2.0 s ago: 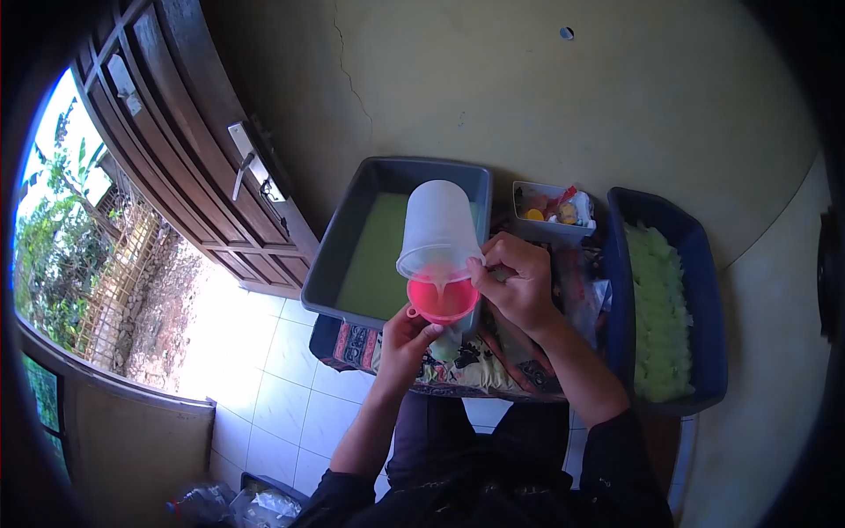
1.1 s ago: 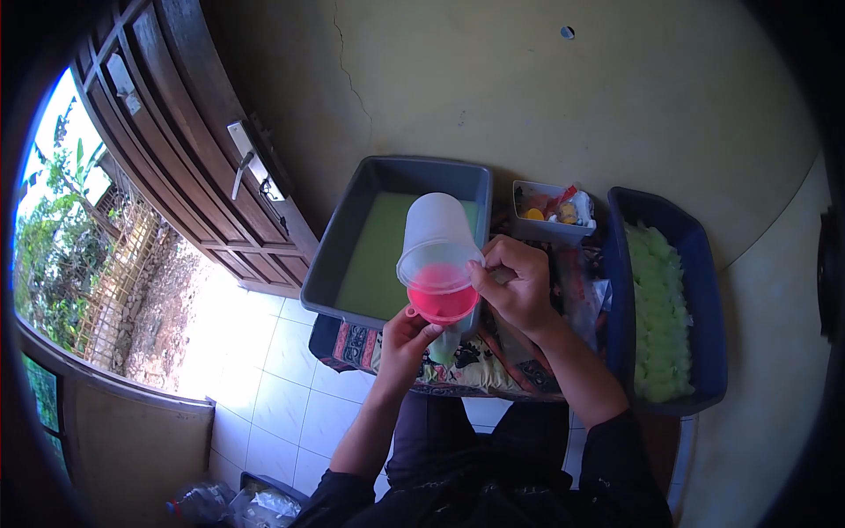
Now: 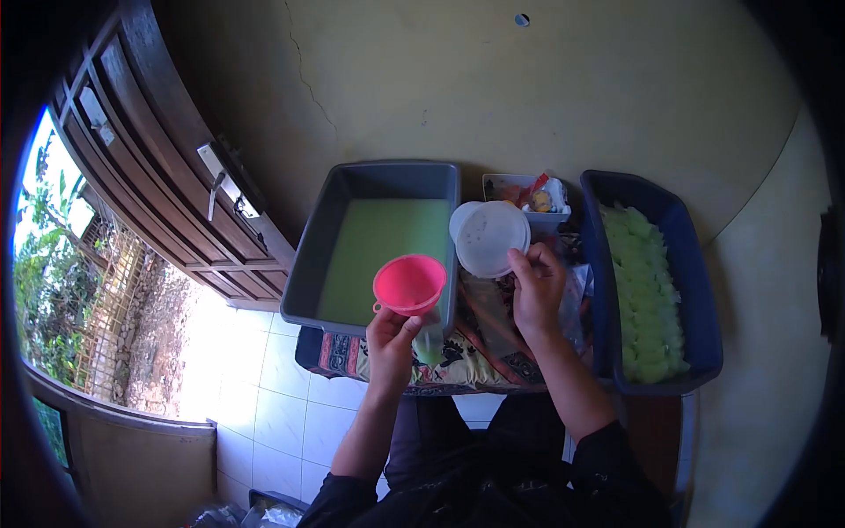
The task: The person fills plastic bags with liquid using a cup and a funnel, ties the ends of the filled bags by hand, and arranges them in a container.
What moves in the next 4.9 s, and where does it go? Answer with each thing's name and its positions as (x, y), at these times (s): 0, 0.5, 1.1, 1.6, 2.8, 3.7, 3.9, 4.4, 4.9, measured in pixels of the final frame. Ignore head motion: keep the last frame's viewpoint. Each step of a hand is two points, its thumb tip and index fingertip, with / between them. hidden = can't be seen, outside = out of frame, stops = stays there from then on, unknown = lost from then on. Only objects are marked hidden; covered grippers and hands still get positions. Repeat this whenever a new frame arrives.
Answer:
translucent plastic cup: (488, 238) (526, 267) (548, 274) stops
pink funnel: (409, 285) (482, 282) (517, 277) (562, 245) (532, 262) stops
narrow clear plastic bag: (428, 343) (497, 330) (512, 326) (512, 325) (517, 329) (528, 323) (517, 338) (515, 347) (527, 332)
left hand: (419, 313)/(419, 303) (488, 313)/(483, 297) (516, 306)/(511, 288) (508, 305)/(505, 299) (483, 307)/(497, 296) (523, 321)/(530, 332) (516, 320)/(523, 324) (520, 328)/(525, 333) (524, 334)/(522, 333)
right hand: (513, 254)/(517, 269) (539, 274)/(541, 287) (549, 298)/(568, 273) (566, 272)/(577, 262) (525, 323)/(532, 316) (553, 306)/(557, 286) (537, 325)/(525, 305) (528, 344)/(535, 342) (554, 309)/(551, 330)

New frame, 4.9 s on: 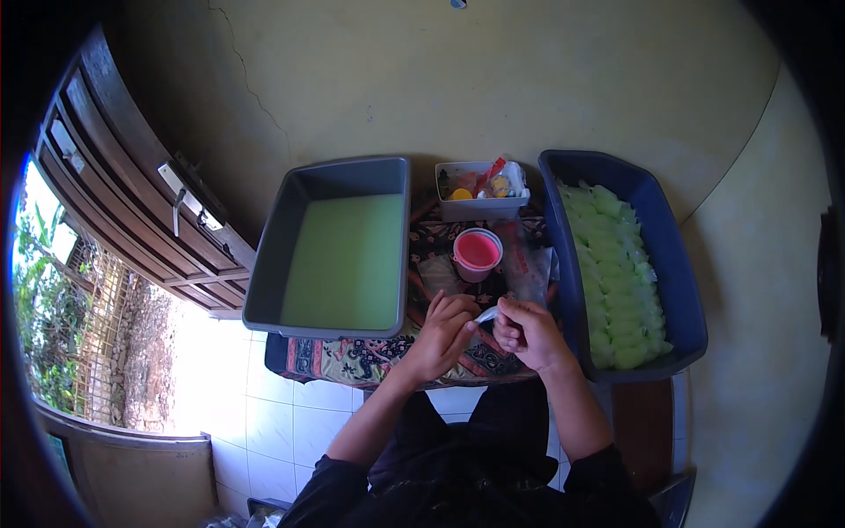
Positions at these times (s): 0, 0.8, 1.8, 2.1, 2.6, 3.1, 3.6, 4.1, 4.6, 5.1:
narrow clear plastic bag: (478, 323) hidden (462, 335) (465, 336) (466, 332) (468, 328) (467, 331) (465, 329) (468, 336) (472, 349)
left hand: (475, 326)/(475, 325) (476, 337)/(480, 315) (464, 330)/(462, 323) (465, 334)/(466, 326) (469, 334)/(466, 325) (474, 323)/(469, 319) (472, 334)/(467, 324) (466, 325)/(468, 317) (475, 332)/(472, 327) (478, 349)/(475, 342)
right hand: (505, 298)/(503, 321) (480, 313)/(485, 310) (474, 326)/(478, 332) (473, 339)/(479, 334) (471, 339)/(481, 332) (480, 323)/(484, 319) (477, 332)/(482, 321) (479, 321)/(476, 309) (477, 332)/(478, 329) (488, 333)/(488, 338)

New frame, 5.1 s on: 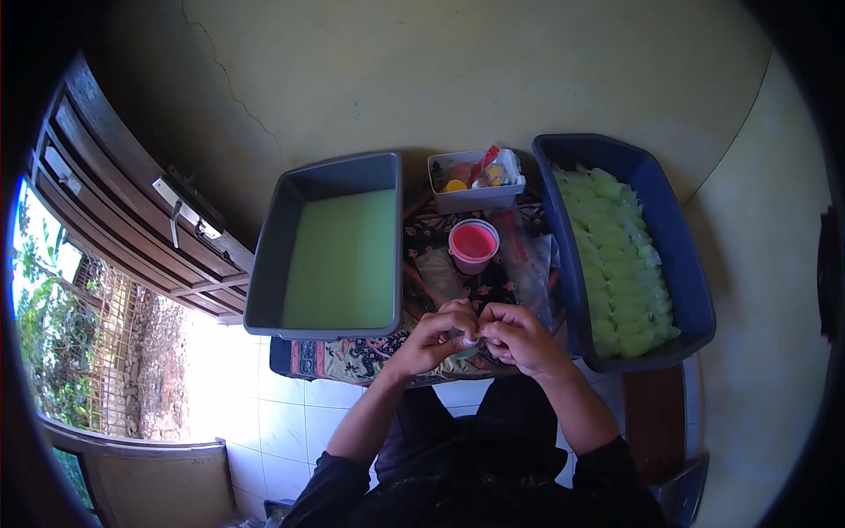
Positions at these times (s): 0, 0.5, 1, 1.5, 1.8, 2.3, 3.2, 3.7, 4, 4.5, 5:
narrow clear plastic bag: (467, 345) (465, 351) (462, 368) (470, 365) (474, 352) (480, 348) (486, 334) (491, 339) (496, 339) (490, 336) (492, 348)
left hand: (474, 345)/(471, 337) (478, 344)/(477, 336) (478, 360)/(479, 353) (489, 356)/(488, 349) (489, 333)/(489, 329) (492, 345)/(495, 337) (494, 327)/(500, 321) (501, 338)/(502, 334) (502, 345)/(504, 341) (495, 338)/(498, 330) (489, 354)/(492, 348)
right hand: (483, 328)/(484, 333) (477, 335)/(487, 339) (479, 359)/(495, 375) (491, 333)/(501, 358) (490, 323)/(500, 349) (500, 319)/(515, 346) (506, 305)/(523, 336) (515, 298)/(533, 326) (524, 302)/(540, 330) (510, 312)/(514, 344) (517, 312)/(515, 344)

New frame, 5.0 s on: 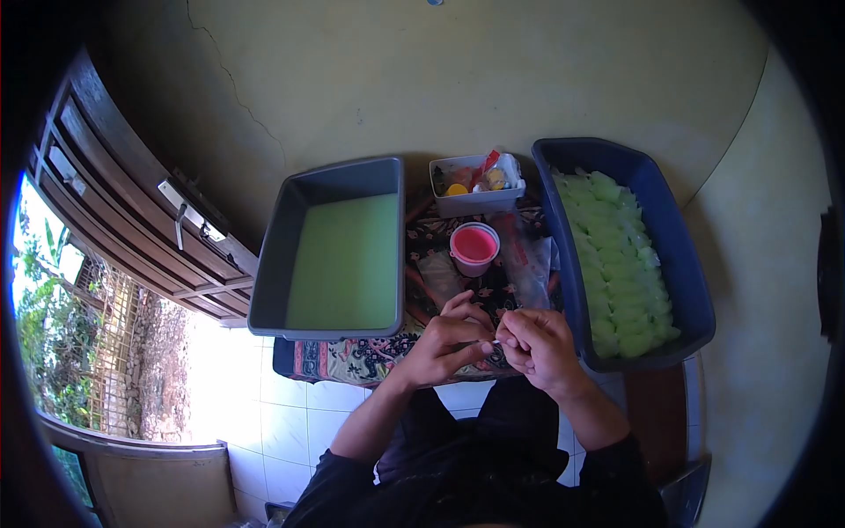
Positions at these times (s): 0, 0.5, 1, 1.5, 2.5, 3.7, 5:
narrow clear plastic bag: (491, 346) (493, 331) (465, 306) (473, 306) (566, 301) (605, 197) (606, 195)
left hand: (489, 352)/(492, 347) (497, 345)/(499, 321) (459, 305)/(462, 285) (448, 299)/(446, 284) (548, 283)/(545, 288) (596, 203)/(596, 196) (594, 235)/(594, 232)
right hand: (515, 310)/(513, 342) (527, 278)/(529, 313) (472, 336)/(475, 306) (483, 325)/(483, 310) (591, 317)/(585, 298) (623, 211)/(621, 206) (631, 225)/(629, 223)

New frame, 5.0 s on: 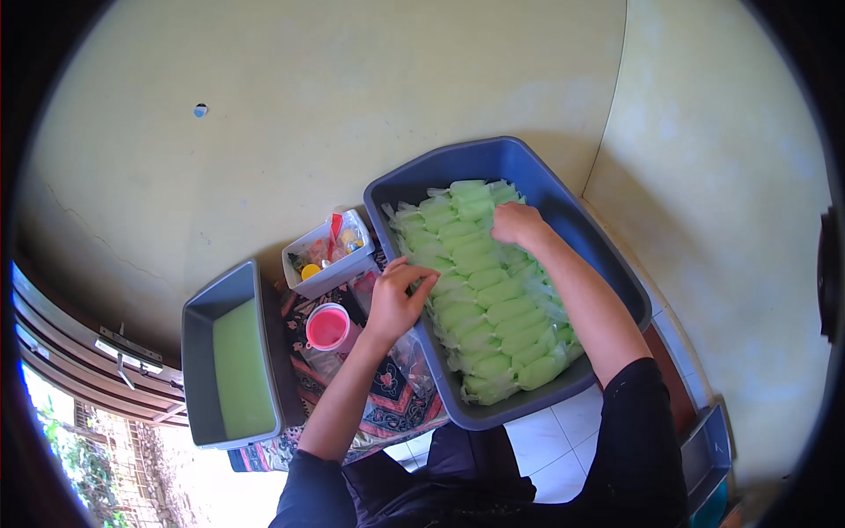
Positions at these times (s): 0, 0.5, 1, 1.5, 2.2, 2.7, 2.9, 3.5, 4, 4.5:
narrow clear plastic bag: hidden hidden (322, 380) (325, 382) (338, 390) (374, 416) (375, 415) (364, 415) (356, 417) (342, 416)
left hand: (430, 279)/(430, 275) (354, 370)/(355, 362) (346, 415)/(340, 402) (353, 419)/(348, 409) (352, 421)/(349, 415) (378, 451)/(376, 449) (377, 448)/(376, 446) (337, 403)/(348, 394) (327, 403)/(331, 400) (316, 404)/(319, 401)
right hand: (502, 231)/(503, 227) (429, 286)/(446, 284) (368, 470)/(367, 463) (365, 419)/(367, 412) (359, 397)/(361, 392) (369, 388)/(366, 380) (372, 377)/(369, 375) (356, 407)/(348, 403) (343, 367)/(343, 352) (325, 344)/(325, 337)

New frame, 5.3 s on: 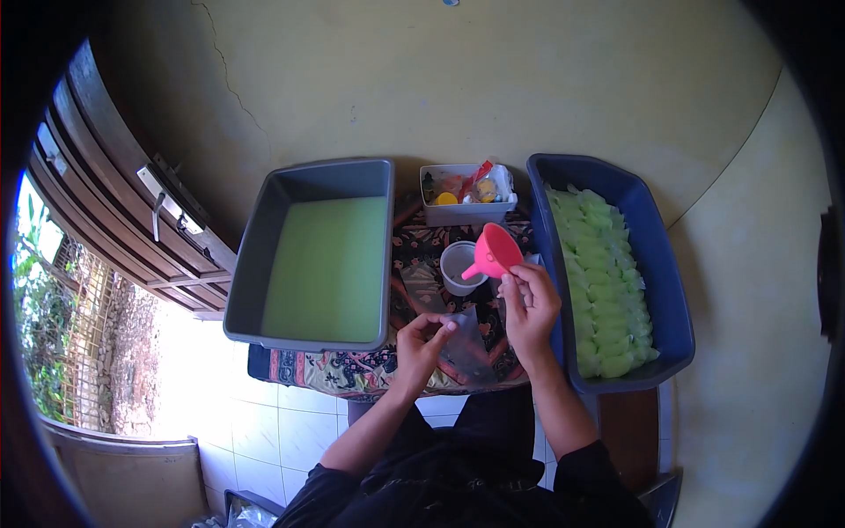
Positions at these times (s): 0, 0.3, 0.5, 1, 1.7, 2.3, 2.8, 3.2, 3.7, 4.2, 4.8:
translucent plastic cup: (461, 268) (461, 268) (461, 268) (461, 268) (466, 265) (428, 257) (342, 271) (347, 270) (329, 284) (322, 218) (312, 229)
pink funnel: (495, 252) (516, 277) (520, 280) (500, 288) (443, 305) (354, 332) (284, 288) (290, 287) (281, 296) (325, 288) (337, 286)
narrow clear plastic bag: (465, 346) (474, 344) (473, 344) (471, 344) (460, 352) (398, 377) (319, 341) (318, 338) (318, 340) (343, 346) (354, 346)
left hand: (452, 324)/(450, 323) (463, 316)/(458, 313) (464, 315)/(457, 311) (475, 315)/(473, 307) (453, 337)/(446, 319) (376, 356)/(361, 338) (307, 312)/(299, 301) (308, 312)/(300, 302) (296, 325)/(293, 310) (333, 327)/(325, 306) (344, 319)/(337, 298)
right hand: (503, 277)/(508, 270) (528, 308)/(533, 300) (532, 309)/(537, 302) (513, 310)/(516, 301) (491, 270)/(492, 285) (457, 262)/(459, 279) (349, 270)/(355, 268) (351, 275)/(355, 277) (339, 270)/(353, 276) (344, 214)/(361, 230) (343, 242)/(366, 251)

